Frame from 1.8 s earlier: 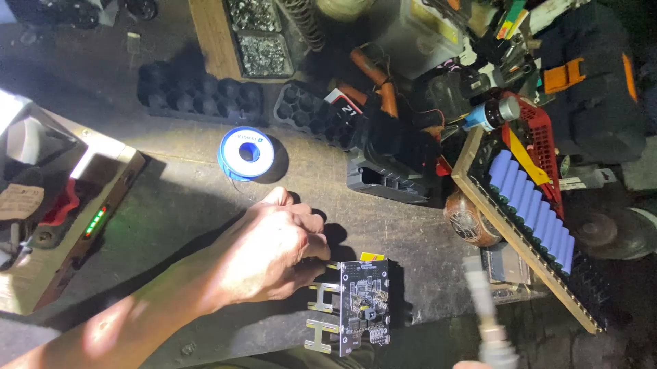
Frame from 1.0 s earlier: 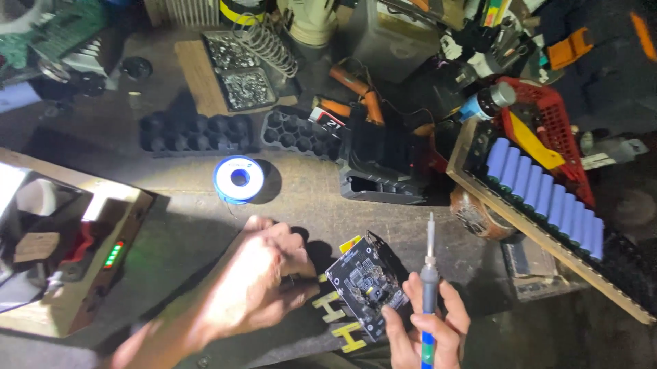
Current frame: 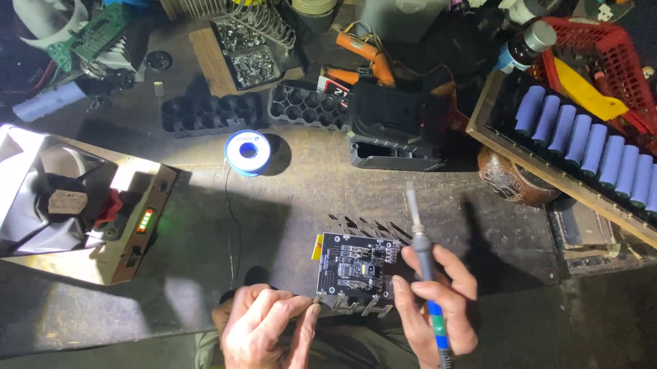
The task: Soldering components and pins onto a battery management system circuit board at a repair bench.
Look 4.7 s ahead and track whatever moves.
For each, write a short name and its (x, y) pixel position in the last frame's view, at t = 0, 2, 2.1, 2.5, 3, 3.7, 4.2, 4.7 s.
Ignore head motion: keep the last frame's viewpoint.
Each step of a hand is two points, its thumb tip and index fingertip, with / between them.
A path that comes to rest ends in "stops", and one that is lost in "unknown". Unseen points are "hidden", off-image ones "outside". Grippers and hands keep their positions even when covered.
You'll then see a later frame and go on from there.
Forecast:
soldering iron: (424, 258) hidden (378, 348) stops
black circuit board: (358, 268) (362, 254) stops
left hand: (313, 301)/(311, 305) (318, 308)/(356, 245) (318, 304)/(355, 243) (320, 303)/(353, 243) (319, 302)/(354, 243) (315, 306)/(375, 236) (317, 307)/(365, 239) (307, 298)/(296, 257)

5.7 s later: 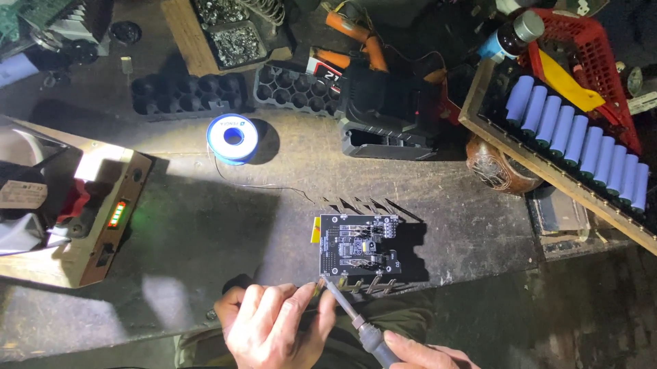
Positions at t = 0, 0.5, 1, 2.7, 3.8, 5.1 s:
left hand: (331, 285)/(313, 287) (322, 280)/(313, 288) (326, 281)/(314, 297) (323, 296)/(320, 288) stops

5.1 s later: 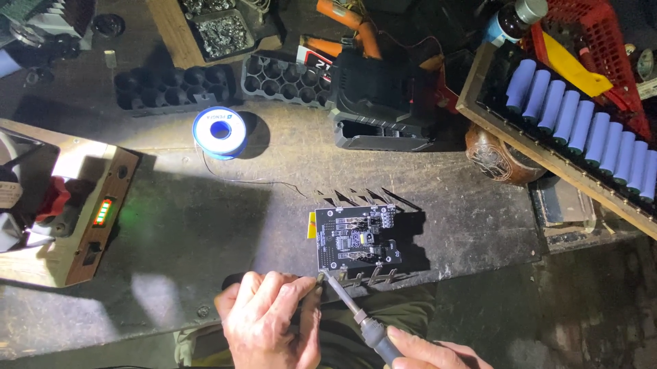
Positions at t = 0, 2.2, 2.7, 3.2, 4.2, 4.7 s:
soldering iron: (373, 331) (347, 360) (349, 361) (351, 360) (350, 363) (347, 365)
black circuit board: (355, 239) (327, 271) stops
small metal tab: (319, 279) (290, 309) stops
left hand: (313, 293)/(314, 286) (287, 313)/(284, 316) stops
right hand: outside/(393, 340) (316, 368)/(321, 339) (340, 368)/(337, 326) outside/(363, 364) outside/(349, 363) outside/(367, 353)

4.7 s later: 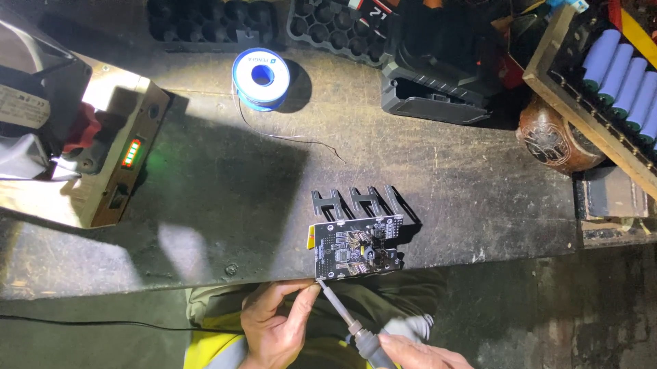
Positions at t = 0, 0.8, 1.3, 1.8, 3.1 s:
right hand: (379, 362)/(386, 332) (393, 356)/(389, 339) (449, 362)/outside (391, 358)/outside outside/(382, 356)

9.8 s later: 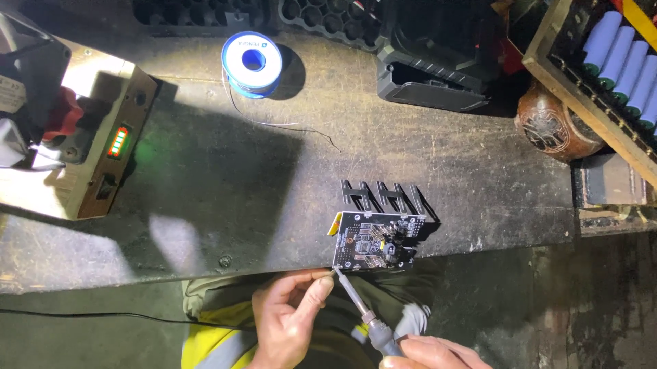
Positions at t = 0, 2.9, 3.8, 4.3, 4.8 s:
soldering iron: (380, 333) (373, 339) (378, 345) (380, 307) (453, 274)
black circuit board: (377, 241) (371, 247) (372, 254) (381, 240) (384, 238)
small metal tab: (332, 273) (325, 275) (323, 276) (335, 280) (340, 287)
left hand: (327, 282)/(326, 278) (321, 283)/(319, 280) (319, 283)/(317, 285) (331, 291)/(335, 282) (340, 295)/(341, 290)
right hand: (409, 367)/outside (393, 350)/(382, 351) (381, 291)/(384, 293) (388, 331)/(397, 338) (431, 271)/(445, 242)

